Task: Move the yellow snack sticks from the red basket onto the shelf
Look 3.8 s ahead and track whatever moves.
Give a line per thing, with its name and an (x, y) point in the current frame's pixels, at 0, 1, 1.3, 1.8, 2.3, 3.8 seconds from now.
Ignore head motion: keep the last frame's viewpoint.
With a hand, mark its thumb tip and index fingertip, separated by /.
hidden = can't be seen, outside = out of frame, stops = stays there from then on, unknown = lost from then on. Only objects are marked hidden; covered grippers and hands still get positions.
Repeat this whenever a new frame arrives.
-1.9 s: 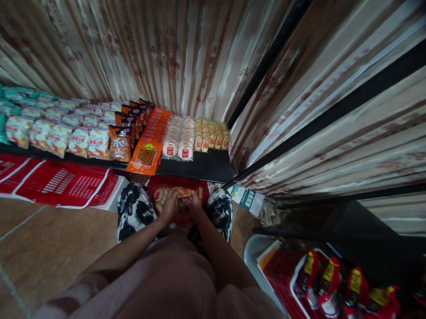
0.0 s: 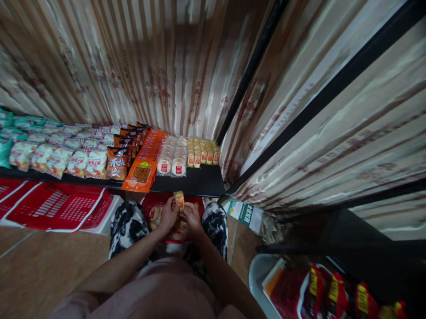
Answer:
yellow snack stick pack: (179, 200) (195, 185) (199, 180) (203, 175) (206, 172) (205, 164)
left hand: (178, 204)/(178, 198) (192, 189)/(193, 182) (196, 184)/(196, 178) (200, 180)/(201, 175) (202, 178)/(204, 173) (203, 169)/(203, 164)
right hand: (182, 209)/(184, 206) (198, 193)/(198, 188) (202, 189)/(201, 184) (205, 184)/(205, 179) (206, 180)/(207, 174) (206, 171)/(209, 163)

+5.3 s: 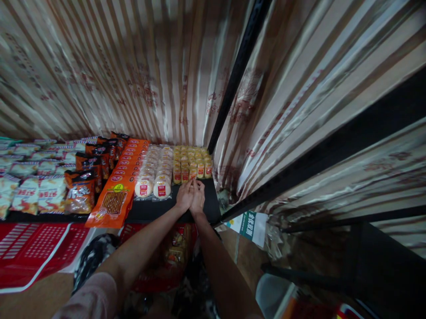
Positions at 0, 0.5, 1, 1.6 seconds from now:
left hand: (191, 187)/(193, 181) (190, 188)/(192, 180) (190, 191)/(194, 186) (187, 205)/(192, 204)
right hand: (192, 190)/(193, 179) (191, 189)/(192, 178) (192, 191)/(194, 179) (189, 205)/(187, 195)

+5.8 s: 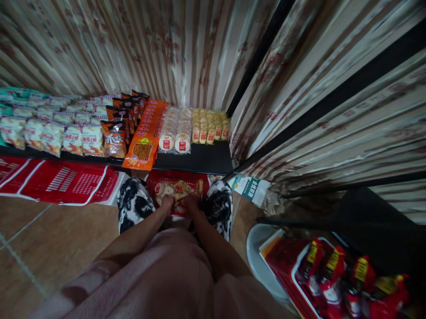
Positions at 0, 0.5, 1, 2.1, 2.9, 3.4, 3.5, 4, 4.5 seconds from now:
yellow snack stick pack: (178, 197) (179, 197) (180, 195) (187, 188) (185, 186) (185, 183) (186, 182) (189, 182) (199, 176)
left hand: (174, 201)/(174, 196) (175, 201)/(175, 197) (175, 200)/(177, 193) (184, 196)/(185, 189) (181, 192)/(181, 189) (181, 182)/(180, 184) (181, 181)/(181, 183) (186, 173)/(186, 179) (196, 166)/(194, 173)

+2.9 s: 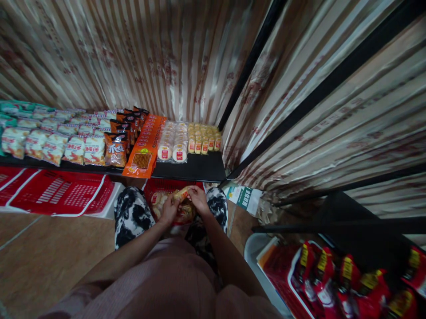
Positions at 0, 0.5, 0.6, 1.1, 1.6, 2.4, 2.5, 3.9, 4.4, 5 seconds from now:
yellow snack stick pack: (182, 193) (182, 190) (183, 189) (186, 188) (195, 183) (205, 168) (207, 168) (214, 155) (216, 151) (213, 149)
left hand: (179, 198)/(178, 196) (178, 189)/(178, 191) (179, 187)/(179, 189) (184, 179)/(183, 185) (193, 173)/(191, 179) (203, 171)/(203, 173) (203, 173)/(204, 173) (212, 162)/(213, 160) (214, 157)/(216, 158) (213, 156)/(214, 156)
right hand: (189, 188)/(186, 188) (190, 189)/(189, 187) (191, 190)/(190, 186) (192, 189)/(189, 185) (194, 187)/(194, 180) (204, 175)/(206, 173) (206, 174)/(208, 171) (215, 164)/(216, 157) (216, 159)/(217, 153) (215, 157)/(216, 149)

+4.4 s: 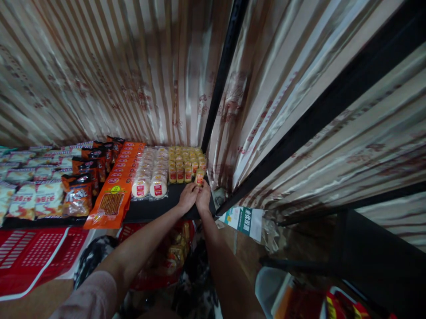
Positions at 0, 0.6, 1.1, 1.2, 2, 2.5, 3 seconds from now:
left hand: (197, 188)/(199, 187) (195, 185)/(198, 184) (195, 186)/(198, 184) (195, 186)/(198, 184) (195, 189)/(198, 186) (190, 200)/(194, 197) (179, 213)/(184, 212)
right hand: (200, 188)/(202, 180) (199, 185)/(200, 175) (199, 186)/(197, 175) (199, 186)/(197, 175) (198, 187)/(196, 181) (194, 199)/(190, 191) (183, 214)/(177, 206)

